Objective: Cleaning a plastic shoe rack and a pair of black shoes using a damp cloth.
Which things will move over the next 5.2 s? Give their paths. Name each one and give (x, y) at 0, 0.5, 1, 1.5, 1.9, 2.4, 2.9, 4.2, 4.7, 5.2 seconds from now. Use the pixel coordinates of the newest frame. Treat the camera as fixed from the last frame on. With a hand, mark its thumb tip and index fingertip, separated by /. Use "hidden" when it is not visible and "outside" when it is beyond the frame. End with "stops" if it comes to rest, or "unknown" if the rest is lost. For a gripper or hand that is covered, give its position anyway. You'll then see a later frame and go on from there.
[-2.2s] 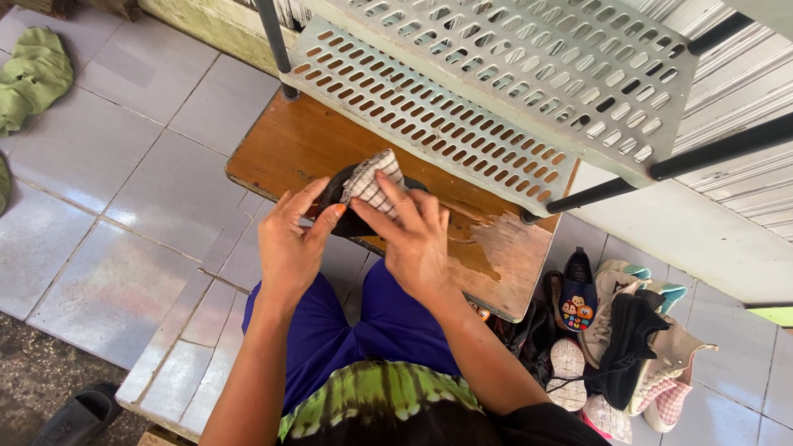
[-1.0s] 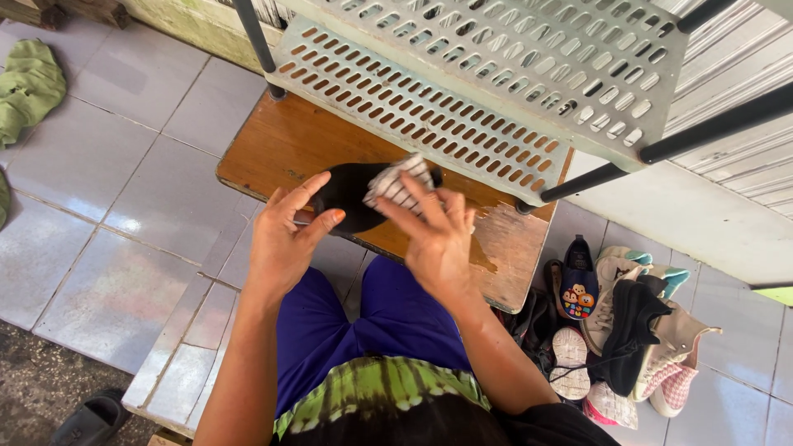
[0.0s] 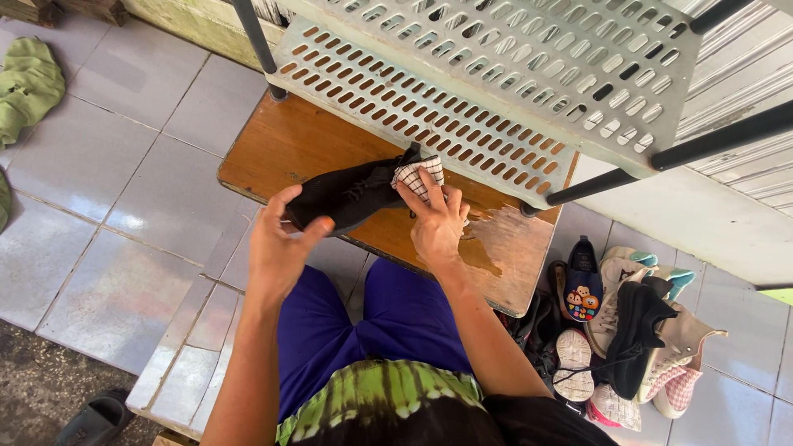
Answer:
black lace-up shoe: (353, 195) (344, 210) (346, 206) (338, 210) (330, 217) (327, 216) (321, 217) (329, 210) (331, 207) (328, 215)
white checked cloth: (419, 177) (417, 186) (419, 185) (433, 195) (406, 184) (399, 193) (387, 208) (425, 188) (384, 179) (370, 185)
left hand: (330, 221)/(297, 189) (330, 239)/(306, 228) (321, 203)/(293, 198) (296, 202)/(273, 199) (290, 218)/(273, 207) (285, 218)/(271, 207) (279, 215)/(265, 206) (278, 219)/(285, 195) (295, 216)/(292, 177) (305, 214)/(303, 179)
right hand: (428, 209)/(398, 189) (429, 215)/(392, 197) (431, 216)/(403, 196) (440, 226)/(414, 207) (413, 211)/(387, 198) (413, 226)/(376, 208) (405, 243)/(368, 227) (445, 222)/(412, 204) (392, 205)/(366, 202) (390, 220)/(353, 217)

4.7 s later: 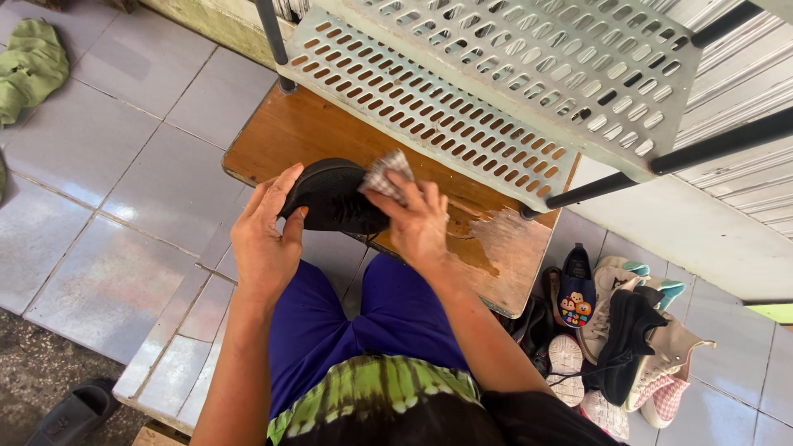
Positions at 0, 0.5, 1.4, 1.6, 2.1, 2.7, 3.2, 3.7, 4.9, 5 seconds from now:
black lace-up shoe: (337, 198) (334, 205) (343, 205) (345, 207) (333, 216) (332, 217) (326, 217) (327, 212) (361, 186) (355, 193)
white checked cloth: (388, 176) (375, 180) (389, 212) (423, 221) (366, 188) (389, 202) (425, 204) (426, 201) (360, 213) (371, 206)
left hand: (301, 205)/(301, 165) (310, 204)/(311, 168) (307, 206)/(311, 173) (300, 206)/(303, 173) (288, 212)/(296, 189) (276, 213)/(279, 196) (264, 215)/(261, 195) (268, 214)/(260, 192) (346, 249)/(326, 214) (347, 249)/(328, 218)
right hand: (395, 202)/(369, 197) (392, 215)/(356, 210) (411, 230)/(386, 215) (444, 232)/(421, 215) (395, 208)/(368, 194) (415, 220)/(386, 211) (450, 221)/(417, 201) (449, 220)/(420, 199) (373, 240)/(336, 231) (388, 232)/(354, 225)

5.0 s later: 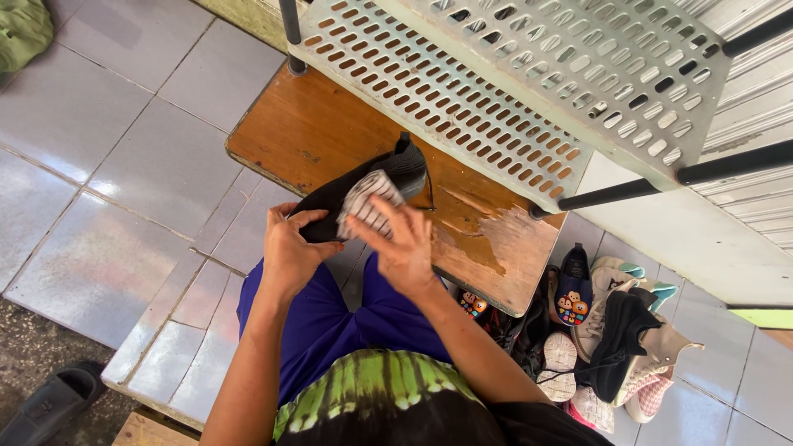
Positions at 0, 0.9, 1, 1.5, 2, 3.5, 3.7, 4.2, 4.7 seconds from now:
black lace-up shoe: (353, 188) (352, 195) (354, 196) (349, 207) (352, 205) (365, 202) (366, 208) (372, 209) (361, 212)
white checked cloth: (369, 203) (415, 179) (426, 178) (439, 193) (448, 190) (420, 189) (425, 188) (442, 202) (433, 191)
left hand: (342, 246)/(323, 213) (332, 245)/(315, 224) (331, 245)/(314, 225) (308, 247)/(301, 231) (301, 233)/(296, 218) (324, 224)/(315, 203) (330, 227)/(318, 200) (316, 226)/(313, 193) (303, 218)/(304, 193)
right hand: (386, 230)/(351, 223) (427, 191)/(399, 184) (442, 195)/(417, 178) (454, 215)/(434, 191) (463, 211)/(442, 183) (423, 200)/(402, 196) (432, 196)/(404, 190) (449, 203)/(430, 200) (442, 206)/(419, 188)

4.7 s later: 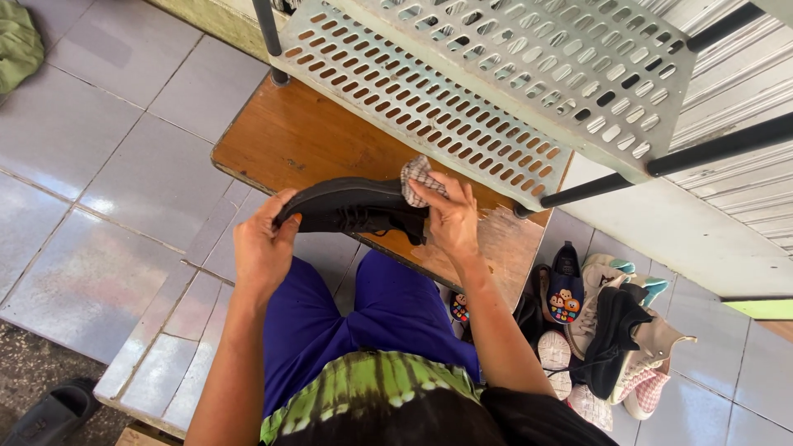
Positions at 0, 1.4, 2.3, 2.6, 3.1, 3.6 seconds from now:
black lace-up shoe: (353, 207) (319, 182) (351, 196) (350, 233) (347, 196) (319, 206)
white checked cloth: (420, 181) (433, 235) stops
left hand: (297, 215)/(296, 190) (251, 170)/(240, 135) (334, 223)/(316, 150) (335, 246)/(339, 196) (287, 215)/(257, 168) (258, 177)/(232, 157)
right hand: (433, 201)/(409, 184) (408, 246)/(387, 192) (379, 214)/(379, 188) (392, 181)/(399, 155) (423, 183)/(431, 172) (364, 258)/(365, 215)

